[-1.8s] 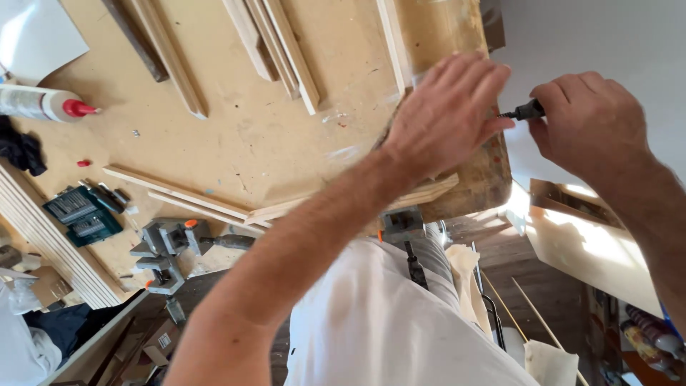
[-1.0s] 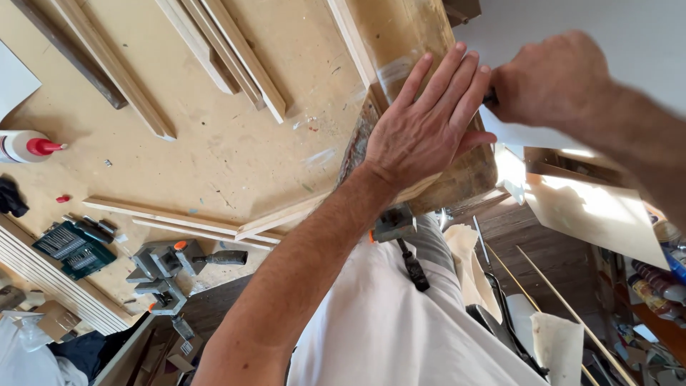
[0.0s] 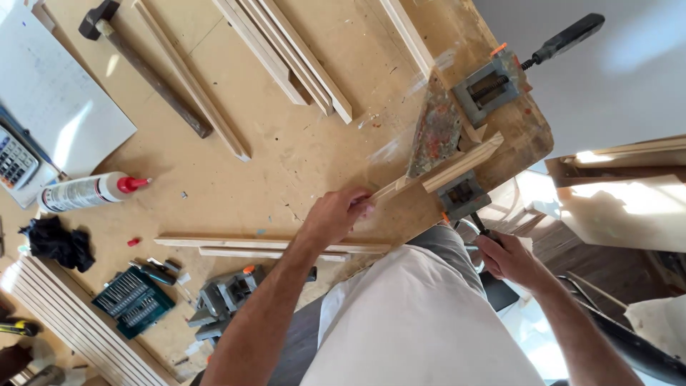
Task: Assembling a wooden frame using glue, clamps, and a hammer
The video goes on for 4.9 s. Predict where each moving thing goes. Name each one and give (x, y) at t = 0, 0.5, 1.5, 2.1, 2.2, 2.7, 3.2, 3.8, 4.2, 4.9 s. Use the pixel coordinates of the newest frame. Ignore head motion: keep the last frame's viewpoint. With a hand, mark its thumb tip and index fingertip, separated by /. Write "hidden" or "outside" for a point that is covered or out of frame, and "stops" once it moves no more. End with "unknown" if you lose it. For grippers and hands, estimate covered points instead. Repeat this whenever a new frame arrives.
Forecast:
black clamp screw handle: (492, 240) (492, 233) hidden hidden hidden (508, 225) hidden hidden hidden (527, 216)
mitred wooden frame strip: (392, 190) (393, 184) (408, 175) (411, 168) (413, 167) (409, 168) (414, 165) (420, 159) (417, 161) (414, 165)
short wooden moulding block: (464, 163) (464, 163) (483, 143) (486, 139) (489, 138) (486, 140) (490, 135) (474, 142) (460, 151) (460, 154)
left hand: (368, 208)/(372, 195) (376, 198)/(375, 193) (388, 187)/(383, 179) (394, 183)/(390, 175) (395, 182)/(391, 174) (390, 181)/(383, 189) (393, 180)/(390, 184) (408, 173)/(404, 167) (405, 174)/(401, 169) (400, 175)/(393, 171)
right hand: (477, 235)/(487, 261) (481, 234)/(501, 235) (439, 184)/(516, 121) (453, 173)/(518, 116) (454, 169)/(521, 115) (514, 209)/(495, 230) (458, 174)/(542, 116) (452, 166)/(508, 118) (476, 146)/(508, 126) (512, 221)/(519, 211)

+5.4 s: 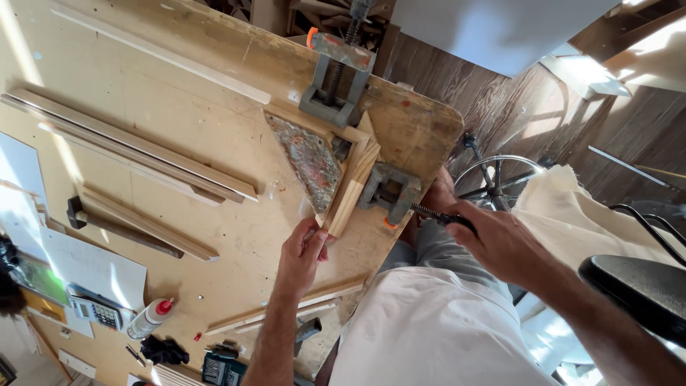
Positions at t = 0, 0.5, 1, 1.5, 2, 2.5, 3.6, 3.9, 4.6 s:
black clamp screw handle: (459, 223) (456, 234) (456, 234) (456, 234) (456, 234) (440, 225) (441, 215) stops
left hand: (321, 231)/(325, 232) (321, 234)/(325, 233) (323, 234)/(326, 224) (322, 232)/(326, 219) (321, 233)/(324, 219) (324, 229)/(331, 206) (325, 230)/(333, 222) (329, 232)/(335, 211) (323, 231)/(333, 219)
right hand: (453, 219)/(447, 227) (440, 183)/(428, 181) (403, 159)/(390, 154) (392, 164)/(370, 132) (401, 166)/(386, 149) (438, 223)/(437, 235) (437, 223)/(456, 207) stops

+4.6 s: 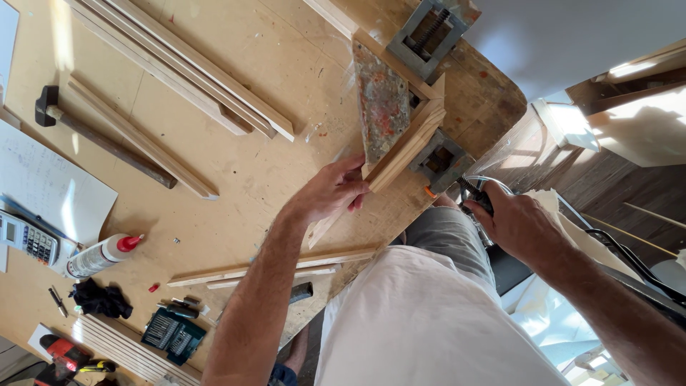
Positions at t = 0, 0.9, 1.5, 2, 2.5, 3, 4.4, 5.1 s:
black clamp screw handle: outside outside outside outside (449, 13) (455, 19) outside outside
black clamp screw handle: (478, 197) (477, 202) (494, 213) stops
mitred wooden frame strip: (361, 177) (365, 178) (364, 180) (340, 195) stops
left hand: (366, 185)/(379, 176) (369, 191)/(376, 160) (369, 193)/(369, 159) (352, 186)/(352, 150) (362, 59)/(363, 57) (362, 77)/(357, 75) (401, 100)/(351, 60) (398, 98)/(353, 57)
right hand: (469, 206)/(486, 197) (462, 209)/(479, 206) (484, 147)/(525, 119) outside/(572, 12) outside outside (451, 90)/(429, 77) (522, 27)/(534, 38)

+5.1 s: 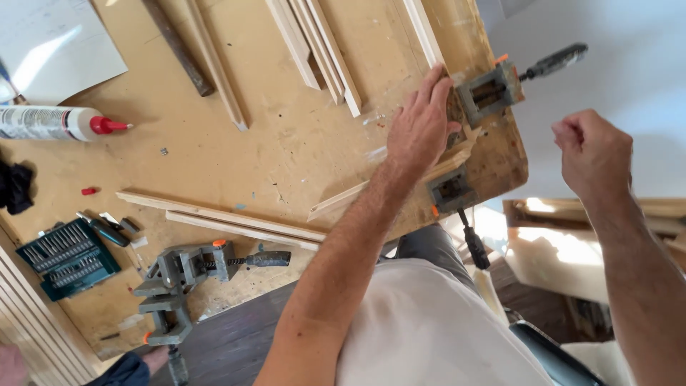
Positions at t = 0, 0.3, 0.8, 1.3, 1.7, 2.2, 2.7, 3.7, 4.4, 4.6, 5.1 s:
black clamp screw handle: (557, 60) (557, 60) (549, 60) (540, 68) (532, 76) (544, 49) (544, 49) hidden hidden hidden hidden
black clamp screw handle: (476, 248) (476, 248) (476, 248) (436, 243) (445, 234) (453, 226) (460, 217) (466, 229) stops
strip of metal V-nails: hidden hidden hidden hidden hidden hidden hidden hidden (255, 246) (283, 224) (295, 231)
left hand: (461, 128)/(448, 80) (461, 133)/(450, 85) (435, 222)/(427, 226) (456, 252)/(454, 244) (457, 242)/(449, 224) (470, 221)/(467, 217) (481, 218)/(465, 219) (116, 244)/(104, 239) (235, 248)/(228, 235) (246, 247)/(239, 227) (281, 238)/(277, 230)
right hand: (560, 125)/(564, 135) (566, 88)/(583, 100) (550, 75)/(541, 58) unknown

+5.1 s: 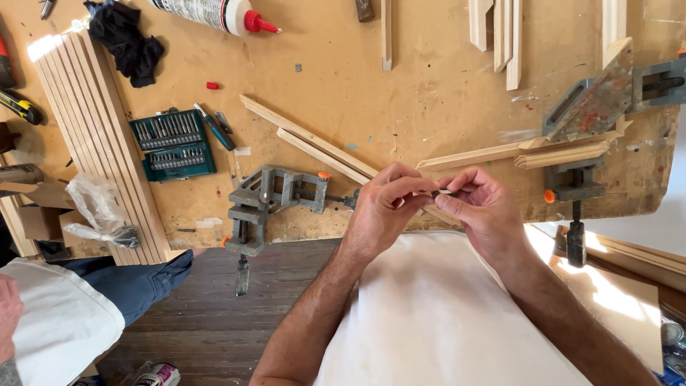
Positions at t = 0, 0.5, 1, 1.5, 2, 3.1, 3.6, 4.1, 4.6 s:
strip of metal V-nails: (441, 193) (428, 198) (402, 193) (406, 187) (406, 182) (412, 187) (406, 185) (415, 175) (414, 175)
left hand: (432, 196)/(436, 187) (429, 198)/(429, 187) (391, 181)/(389, 172) (407, 182)/(406, 173) (401, 186)/(402, 172) (412, 188)/(412, 177) (398, 170)/(397, 171) (414, 177)/(417, 159) (415, 178)/(414, 163)
right hand: (440, 197)/(453, 188) (433, 199)/(455, 194) (418, 190)/(431, 185) (414, 185)/(430, 181) (415, 186)/(429, 180) (418, 187)/(433, 182) (414, 186)/(429, 181) (424, 180)/(438, 176) (422, 177)/(437, 173)

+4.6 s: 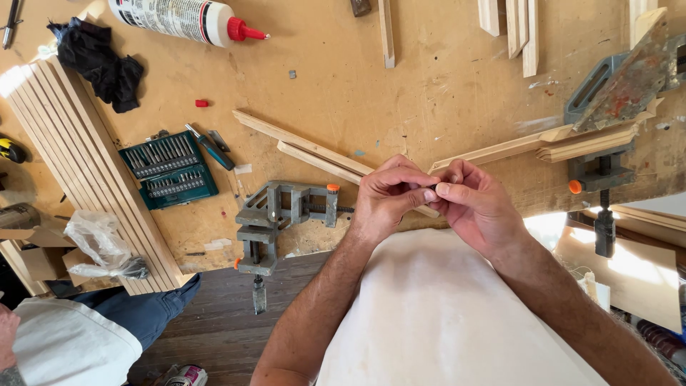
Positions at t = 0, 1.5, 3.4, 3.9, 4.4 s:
strip of metal V-nails: (433, 189) (437, 183) hidden (461, 88) (461, 88)
wooden-handled hammer: (360, 7) hidden hidden (475, 22) outside
left hand: (435, 194)/(433, 178) (430, 178)/(428, 170) (364, 182)/(353, 184) (396, 214)/(387, 218) outside

